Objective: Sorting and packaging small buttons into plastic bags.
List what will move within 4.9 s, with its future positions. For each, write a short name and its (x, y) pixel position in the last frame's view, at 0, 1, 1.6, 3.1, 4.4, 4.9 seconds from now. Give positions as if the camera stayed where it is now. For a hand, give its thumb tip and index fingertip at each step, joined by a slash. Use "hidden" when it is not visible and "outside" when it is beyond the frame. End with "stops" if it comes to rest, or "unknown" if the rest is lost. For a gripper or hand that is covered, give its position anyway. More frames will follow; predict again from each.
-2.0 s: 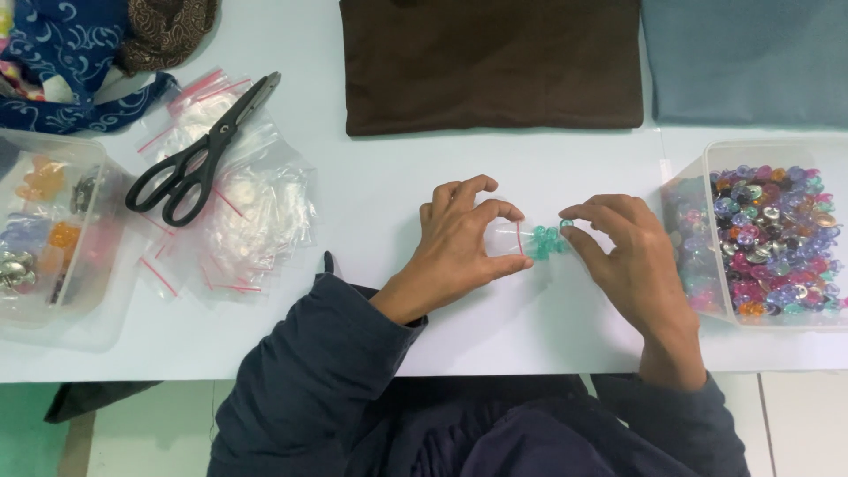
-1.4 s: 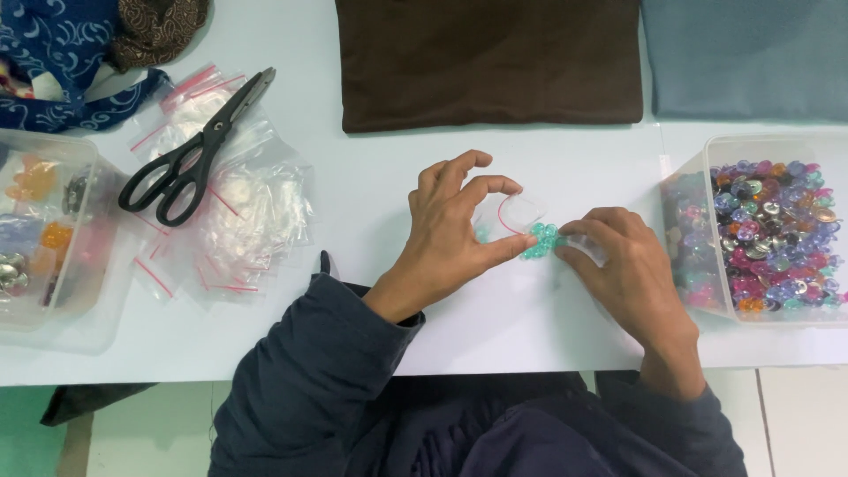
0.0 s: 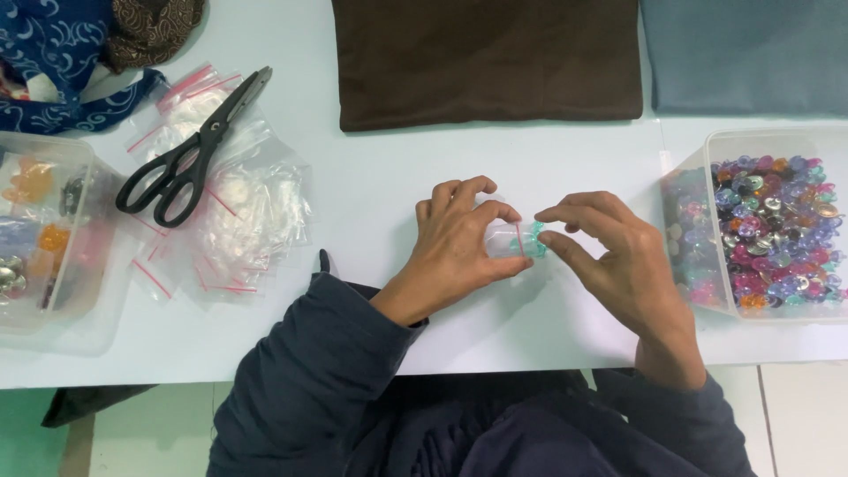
small clear zip bag with red seal: (507, 238) (509, 231) (510, 242) (519, 226) (507, 221) (513, 231)
teal translucent button: hidden hidden hidden hidden (532, 244) (562, 219)
left hand: (528, 265)/(513, 226) (538, 263)/(523, 216) (528, 266)/(520, 229) (539, 256)/(535, 206) (518, 243)/(513, 197) (526, 249)/(524, 217)
right hand: (545, 236)/(542, 218) (547, 231)/(541, 213) (560, 244)/(557, 228) (571, 226)/(568, 212) (533, 250)/(536, 235) (561, 223)/(560, 213)

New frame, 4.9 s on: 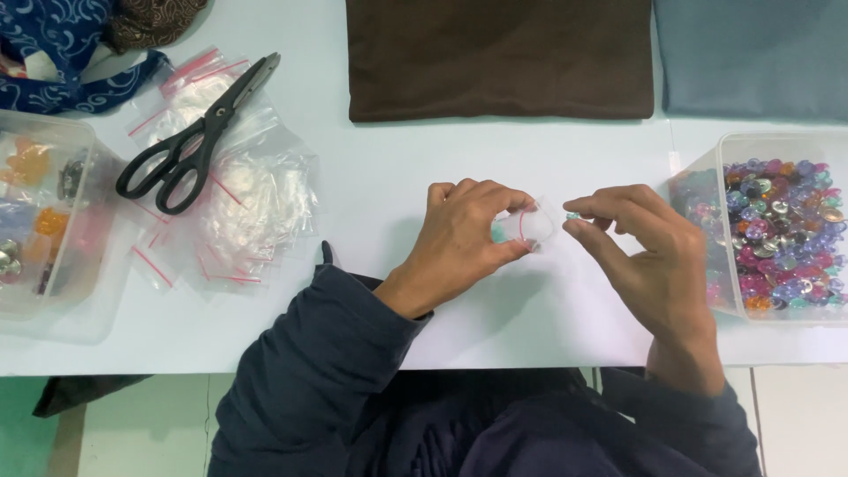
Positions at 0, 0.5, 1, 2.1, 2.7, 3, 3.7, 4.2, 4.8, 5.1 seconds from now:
small clear zip bag with red seal: (522, 227) (517, 214) (471, 174) (538, 208) (554, 187) (555, 192) (560, 185) (549, 200) (547, 179) (538, 173)
teal translucent button: hidden (465, 279) (446, 272) hidden hidden hidden hidden hidden hidden hidden
left hand: (535, 246)/(533, 213) (535, 236)/(529, 200) (493, 194)/(486, 149) (528, 237)/(538, 211) (533, 225)/(527, 194) (532, 228)/(521, 217) (529, 215)/(527, 197) (518, 213)/(515, 216) (529, 198)/(525, 207) (519, 190)/(514, 205)
right hand: (571, 220)/(571, 210) (575, 231)/(575, 224) (456, 287)/(448, 282) (549, 191)/(571, 195) (544, 201)/(545, 188) (537, 216)/(535, 199) (537, 206)/(536, 204) (548, 199)/(540, 200) (544, 202)/(541, 205) (548, 189)/(542, 199)

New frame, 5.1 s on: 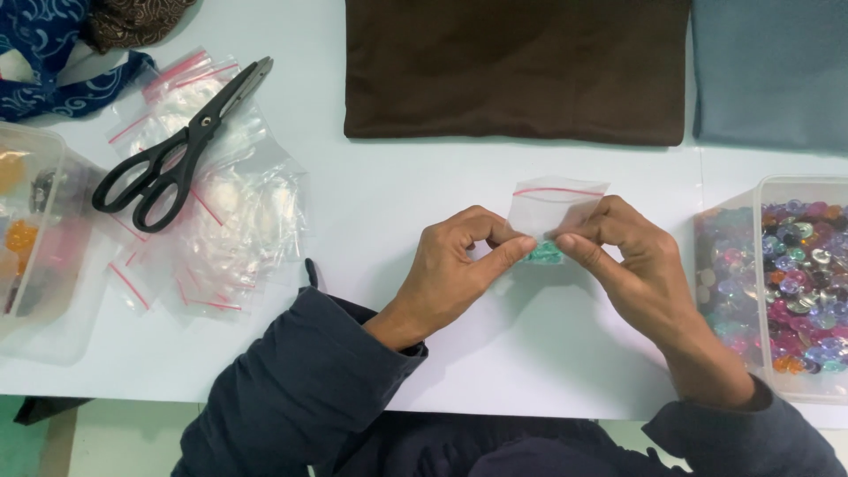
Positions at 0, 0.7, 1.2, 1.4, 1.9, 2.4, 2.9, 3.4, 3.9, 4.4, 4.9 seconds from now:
small clear zip bag with red seal: (553, 220) (548, 219) (549, 227) (544, 222) (532, 233) (544, 245) (545, 244) (557, 263) (552, 251) (559, 229) (551, 227)
left hand: (530, 241)/(524, 254) (530, 246)/(535, 243) (542, 262)/(537, 249) (540, 257)/(537, 247) (544, 274)/(538, 249) (550, 276)/(545, 262) (551, 285)/(547, 274) (560, 305)/(547, 301) (558, 290)/(551, 280) (537, 246)/(538, 236) (539, 248)/(540, 242)
right hand: (563, 236)/(556, 245) (558, 246)/(560, 253) (546, 263)/(552, 255) (550, 250)/(551, 251) (552, 252)/(557, 255) (547, 261)/(549, 250) (546, 264)/(545, 248) (547, 270)/(550, 257) (546, 272)/(546, 232) (561, 245)/(560, 235) (550, 248)/(551, 239)

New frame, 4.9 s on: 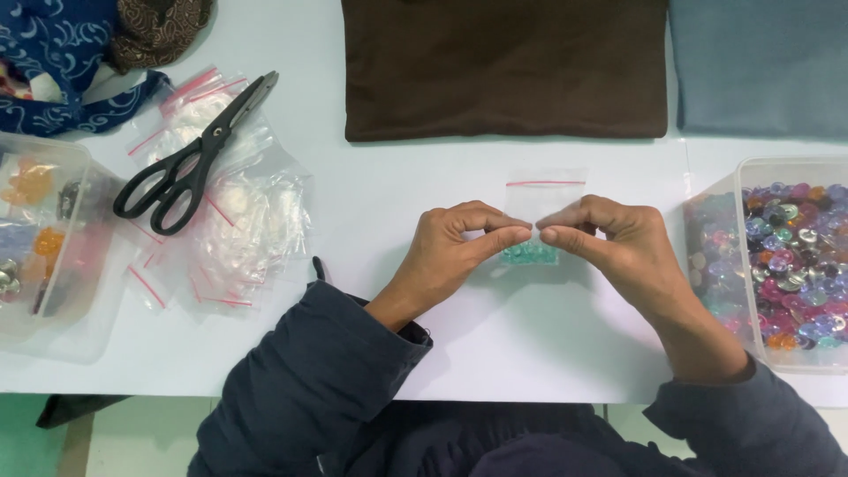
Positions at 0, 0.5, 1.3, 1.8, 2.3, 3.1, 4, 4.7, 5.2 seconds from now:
small clear zip bag with red seal: (541, 216) (542, 224) (533, 224) (532, 224) (537, 234) (530, 237) stops
left hand: (528, 234)/(530, 230) (527, 231)/(527, 222) (520, 224)/(522, 212) (515, 220)/(517, 218) (522, 228)/(520, 232) (539, 246)/(532, 233) (545, 259)/(542, 240) (539, 247)/(532, 238) (541, 243)/(530, 240)
right hand: (541, 237)/(542, 228) (543, 239)/(544, 228) (557, 219)/(556, 212) (563, 223)/(566, 219) (567, 229)/(575, 232) (566, 235)/(572, 234) (504, 268)/(508, 259) (512, 279)/(508, 262) (500, 279)/(501, 265)

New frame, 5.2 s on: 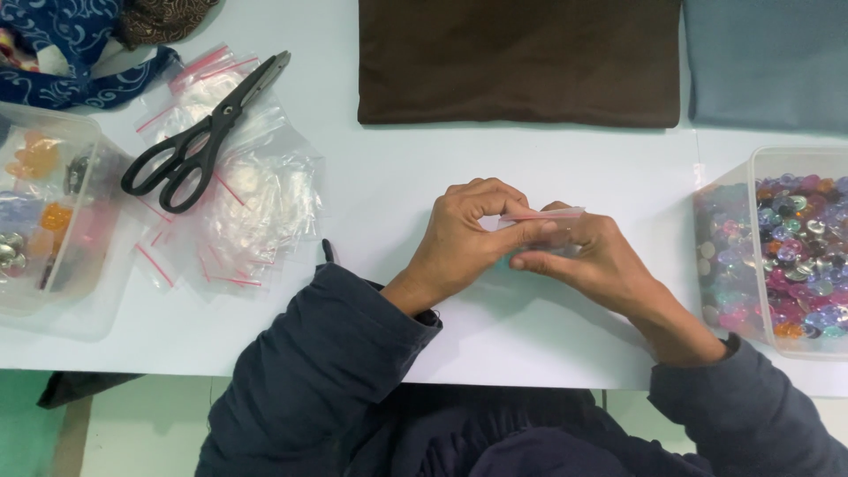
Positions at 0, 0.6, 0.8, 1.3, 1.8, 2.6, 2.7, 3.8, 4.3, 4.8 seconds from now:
small clear zip bag with red seal: (541, 231) (526, 233) (520, 232) (402, 238) (114, 347) outside outside (41, 252) (27, 247) outside
left hand: (549, 229)/(538, 227) (536, 214)/(528, 210) (537, 211)/(534, 204) (430, 187)/(430, 178) (144, 273)/(158, 259) outside outside (45, 212)/(6, 205) (60, 190)/(16, 183) (395, 183)/(397, 164)
right hand: (507, 265)/(508, 252) (518, 253)/(521, 253) (511, 253)/(510, 251) (453, 218)/(442, 229) (228, 295)/(223, 280) outside (7, 226)/(6, 215) (115, 218)/(101, 212) (97, 196)/(69, 189) (422, 181)/(407, 161)

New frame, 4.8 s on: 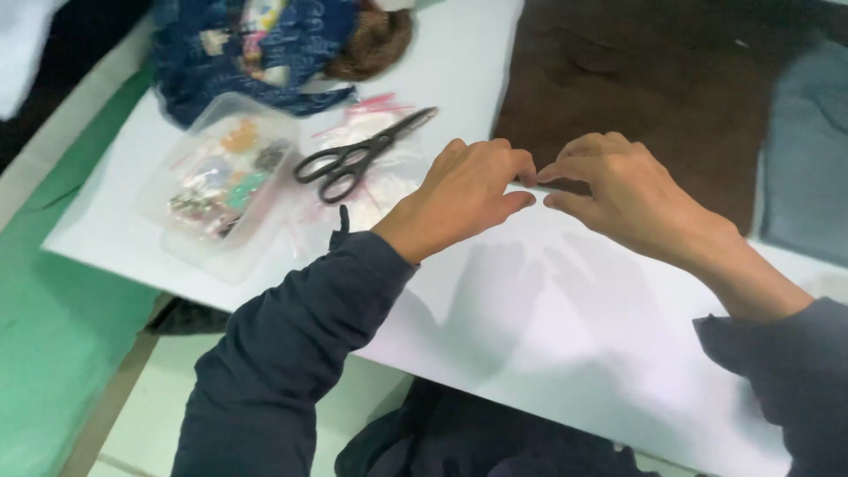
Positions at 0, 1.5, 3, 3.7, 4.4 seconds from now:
left hand: (527, 197)/(529, 185) (771, 375)/(802, 339) (789, 320)/(795, 324) (657, 295)/(652, 295) outside/(823, 356)
right hand: (553, 199)/(538, 184) outside (812, 352)/(816, 343) (668, 317)/(665, 307) outside

